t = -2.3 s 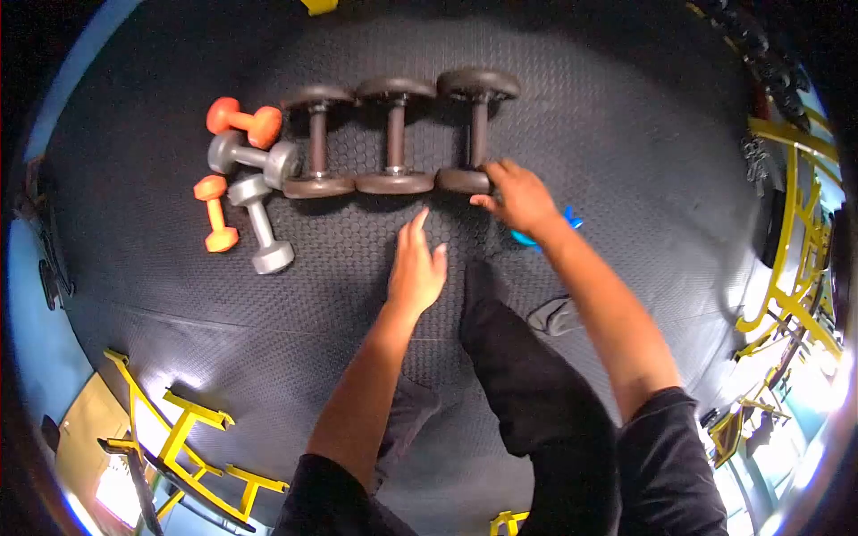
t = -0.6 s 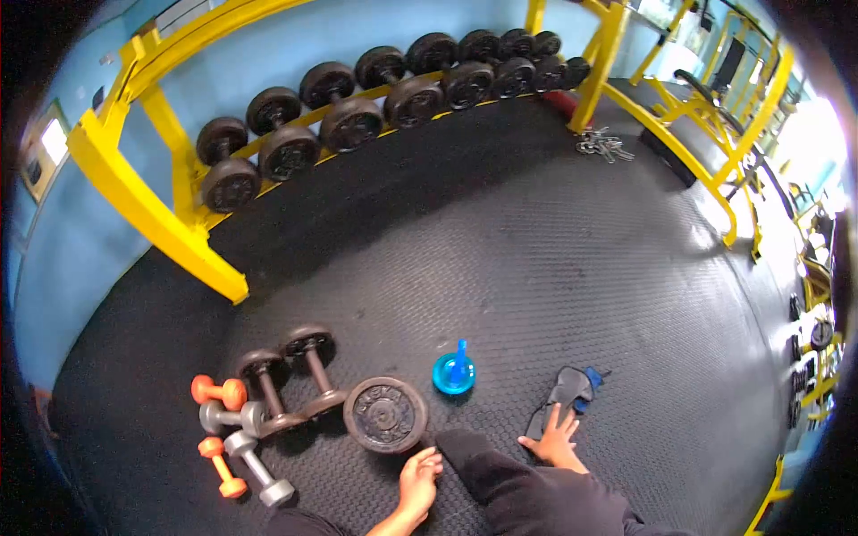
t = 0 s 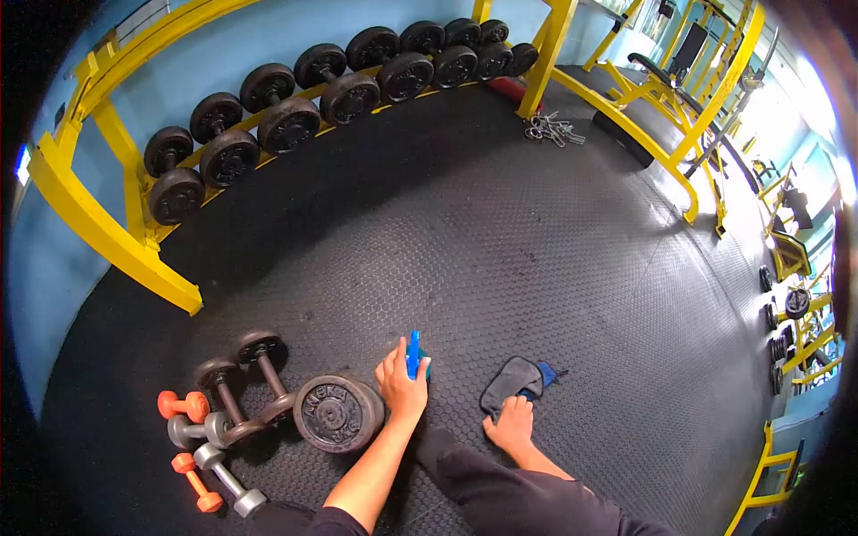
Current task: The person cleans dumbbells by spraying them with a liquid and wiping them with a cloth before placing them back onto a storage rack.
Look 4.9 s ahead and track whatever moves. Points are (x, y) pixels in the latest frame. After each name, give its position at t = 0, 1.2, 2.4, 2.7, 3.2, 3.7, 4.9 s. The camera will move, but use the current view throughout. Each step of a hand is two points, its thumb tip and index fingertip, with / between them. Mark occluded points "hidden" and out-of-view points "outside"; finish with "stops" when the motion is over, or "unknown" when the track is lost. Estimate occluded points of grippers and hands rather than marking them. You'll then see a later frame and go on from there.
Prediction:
black plate dumbbell: (338, 413) (338, 413) (320, 429) (309, 430) (323, 426) (321, 429) (340, 395)
blue spray bottle: (414, 359) (372, 502) (420, 366) stops
grey and blue cloth: (517, 383) (478, 389) (300, 383) (309, 407) (306, 409) (279, 396) (420, 421)
left hand: (427, 363)/(396, 339) (371, 492)/(352, 470) (281, 439)/(295, 421) (257, 440)/(300, 408) (260, 451)/(309, 421) (247, 462)/(281, 438) (328, 431)/(332, 403)
right hand: (490, 419)/(508, 403) (483, 386)/(478, 379) (322, 440)/(299, 403) (370, 469)/(336, 444) (302, 409)/(298, 389) (290, 400)/(300, 390) (435, 436)/(445, 442)

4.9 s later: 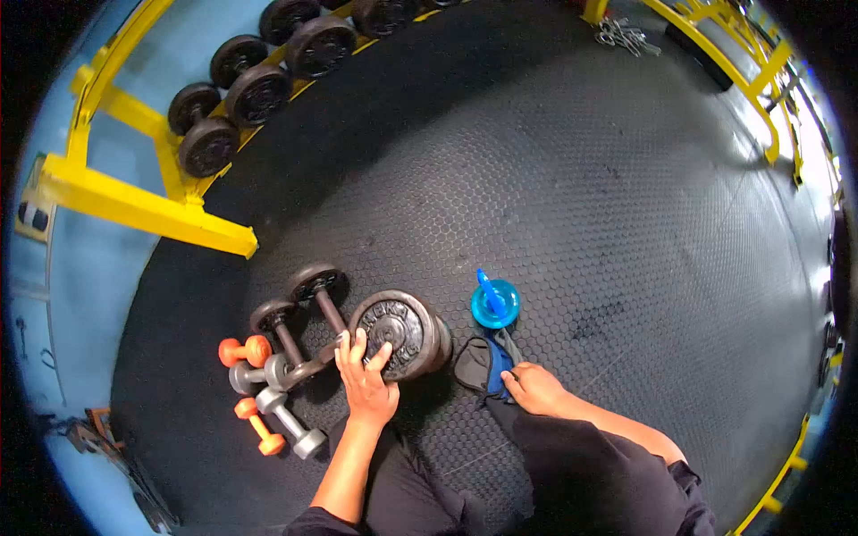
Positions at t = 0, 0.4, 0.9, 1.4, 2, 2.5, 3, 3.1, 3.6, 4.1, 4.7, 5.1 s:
black plate dumbbell: (399, 335) (411, 278) (402, 259) (403, 256) (413, 271) (413, 271) (413, 271) (413, 271) (413, 271) (413, 271) (356, 258) (312, 238)
blue spray bottle: (495, 301) (495, 301) (495, 301) (495, 301) (495, 301) (494, 310) (412, 404) (411, 406) (508, 313) (530, 265) stops
grey and blue cloth: (488, 366) (494, 347) (411, 296) (411, 296) (563, 338) (557, 345) (548, 345) (548, 345) (577, 338) (595, 302) (386, 227) (372, 275)
left hand: (387, 374)/(390, 345) (387, 252)/(394, 227) (397, 290)/(381, 261) (399, 280)/(389, 266) (423, 312)/(415, 294) (506, 309)/(477, 272) (415, 384)/(399, 343) (412, 380)/(402, 353) (522, 305)/(508, 272) (520, 299)/(511, 250) (348, 303)/(372, 285) (346, 308)/(372, 291)
right hand: (504, 379)/(514, 384) (493, 380)/(501, 375) (433, 336)/(432, 289) (402, 291)/(423, 278) (598, 333)/(554, 300) (583, 362)/(555, 343) (567, 343)/(545, 338) (566, 342)/(543, 337) (613, 347)/(580, 321) (592, 328)/(586, 308) (385, 294)/(381, 258) (439, 352)/(408, 301)

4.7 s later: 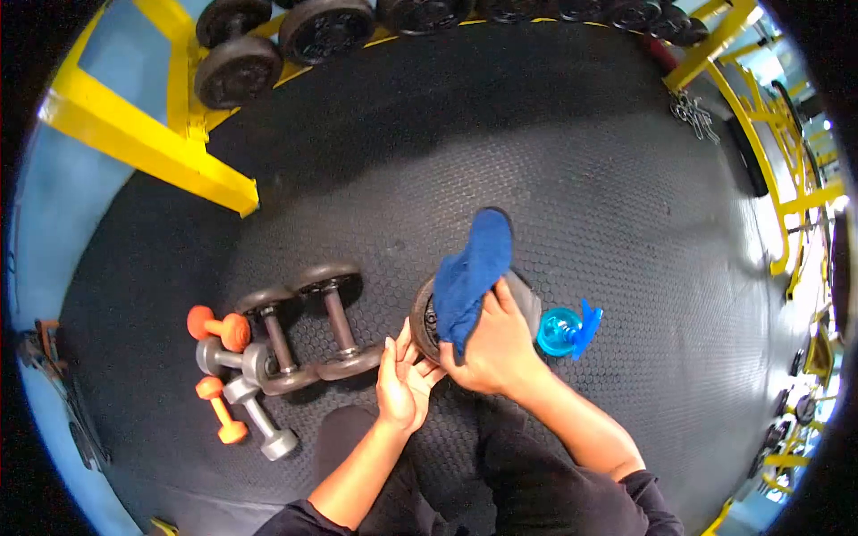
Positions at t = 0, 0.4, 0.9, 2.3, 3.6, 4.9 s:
black plate dumbbell: (442, 319) (434, 319) (434, 319) (540, 322) (478, 329) (470, 321)
grey and blue cloth: (480, 281) (437, 325) (421, 291) (489, 349) (520, 295) (437, 374)
left hand: (389, 341)/(415, 318) (379, 341)/(412, 325) (363, 353)/(359, 322) (456, 327)/(490, 282) (425, 354)/(400, 330) (382, 327)/(403, 307)
right hand: (447, 350)/(447, 302) (483, 417)/(466, 359) (450, 293)/(456, 264) (475, 353)/(474, 339) (503, 325)/(520, 295) (416, 402)/(416, 375)

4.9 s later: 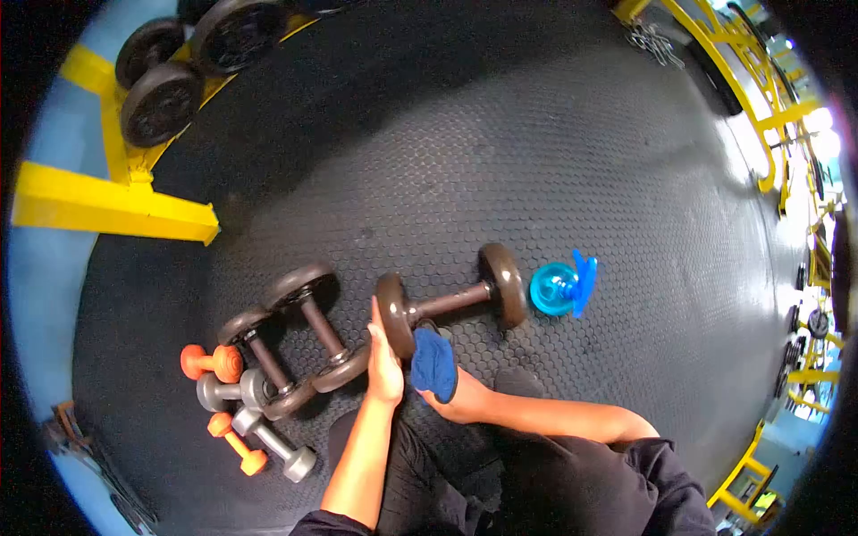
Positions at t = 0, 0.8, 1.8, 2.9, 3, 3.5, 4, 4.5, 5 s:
black plate dumbbell: (449, 303) (455, 297) (430, 311) (456, 295) (460, 295) (439, 305) (452, 304) (449, 302) (460, 307)
grey and blue cloth: (433, 362) (418, 312) (492, 266) (450, 320) (436, 331) (457, 301) (473, 347) (462, 366) (462, 366)
left hand: (361, 326)/(381, 298) (367, 283)/(377, 269) (374, 300)/(378, 280) (370, 290)/(380, 273) (371, 292)/(381, 274) (371, 293)/(379, 275) (372, 294)/(380, 274) (360, 321)/(346, 308) (296, 491)/(307, 449)
right hand: (418, 396)/(413, 366) (397, 347)/(400, 309) (485, 306)/(481, 279) (438, 327)/(427, 291) (428, 331)/(413, 293) (457, 299)/(454, 276) (456, 391)/(447, 353) (437, 319)/(436, 300) (445, 329)/(445, 315)

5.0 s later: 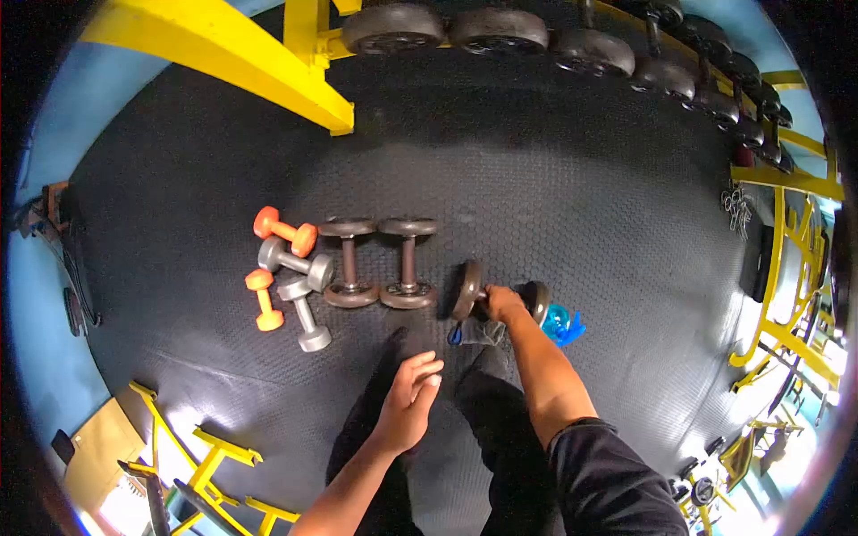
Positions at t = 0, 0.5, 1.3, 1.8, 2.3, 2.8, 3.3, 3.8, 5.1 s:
black plate dumbbell: (497, 297) (523, 392) hidden hidden hidden hidden hidden hidden hidden
left hand: (435, 383)/(430, 360) (220, 413)/(204, 317) unknown
right hand: (482, 306)/(486, 297) (496, 414)/(516, 394) unknown

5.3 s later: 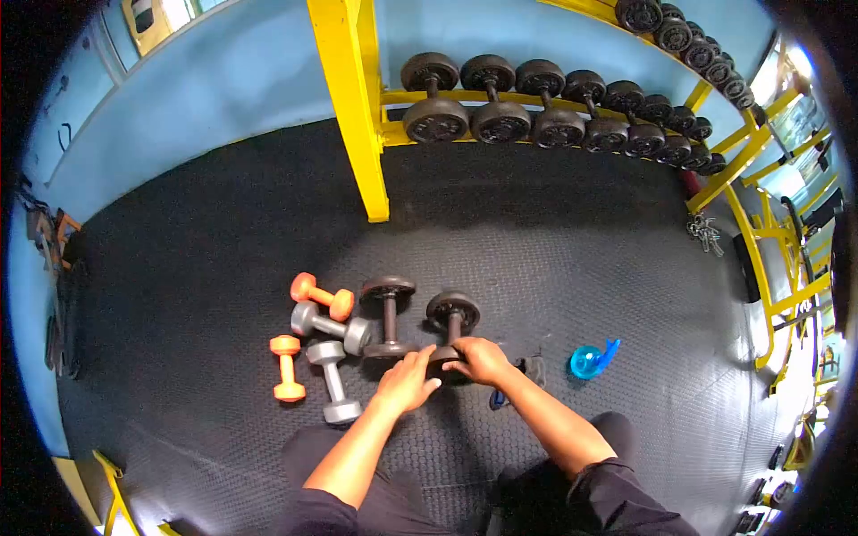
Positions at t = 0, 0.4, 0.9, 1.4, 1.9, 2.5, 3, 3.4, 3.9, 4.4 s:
black plate dumbbell: (453, 331) (477, 342) stops
blue spray bottle: (591, 360) (591, 360) (588, 361) (498, 407) (453, 441) (523, 382) (534, 383) (527, 387) stops
grey and blue cloth: (523, 377) (523, 377) (523, 377) (523, 377) (512, 385) (589, 339) (613, 308) (568, 317) (568, 323) (526, 347)
left hand: (437, 382)/(430, 348) (456, 342)/(451, 319) (486, 351)/(483, 321) (512, 408)/(508, 367) (466, 424)/(460, 407) (539, 385)/(533, 359) (539, 396)/(536, 357) (566, 361)/(536, 308) (562, 375)/(544, 350) (543, 404)/(546, 379)
right hand: (446, 368)/(455, 352) (484, 324)/(494, 317) (599, 348)/(618, 338) (526, 366)/(513, 379) (511, 397)/(526, 375) (613, 334)/(599, 326) (652, 315)/(618, 295) (585, 313)/(583, 305) (609, 299)/(591, 294) (545, 342)/(537, 338)

